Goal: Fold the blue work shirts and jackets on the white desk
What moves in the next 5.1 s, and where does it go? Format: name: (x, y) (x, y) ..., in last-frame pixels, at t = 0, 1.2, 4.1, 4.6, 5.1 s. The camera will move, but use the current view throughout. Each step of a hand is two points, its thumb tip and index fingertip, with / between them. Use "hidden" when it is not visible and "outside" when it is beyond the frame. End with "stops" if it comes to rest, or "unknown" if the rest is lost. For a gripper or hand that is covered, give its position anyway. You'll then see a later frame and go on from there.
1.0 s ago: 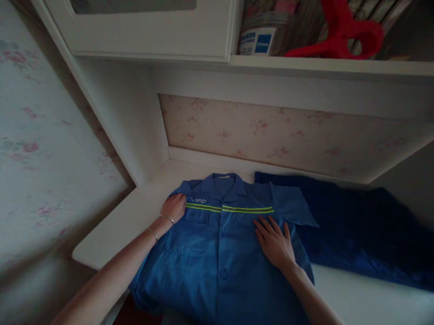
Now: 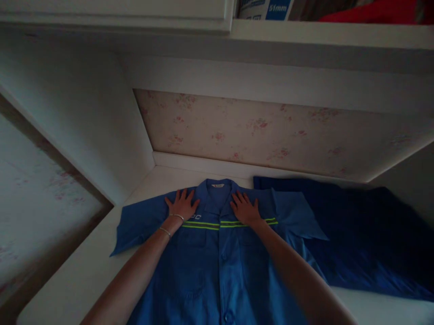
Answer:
light blue work shirt with thin yellow stripes: (220, 257) (218, 269) (219, 282) (220, 251) (236, 243)
left hand: (198, 199)/(194, 191) (145, 207)/(142, 205) unknown
right hand: (232, 202)/(232, 194) (297, 210)/(296, 216) (335, 247)/(316, 242) (280, 220)/(284, 214) (287, 213)/(280, 192)

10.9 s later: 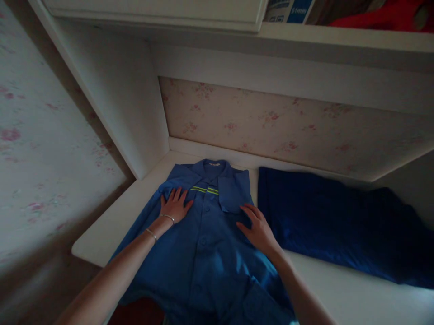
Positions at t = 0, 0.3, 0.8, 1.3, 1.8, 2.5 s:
light blue work shirt with thin yellow stripes: (203, 239) (193, 232) (179, 228) (195, 197) stops
left hand: (192, 201)/(188, 191) (183, 191)/(180, 183) (174, 179)/(174, 175) (196, 166)/(196, 161) (202, 162)/(201, 159) (257, 231)/(258, 225)
right hand: (240, 222)/(241, 207) (236, 199)/(238, 197) (227, 231)/(227, 219) (218, 275)/(211, 257) (241, 234)/(234, 221) (289, 182)/(288, 181)

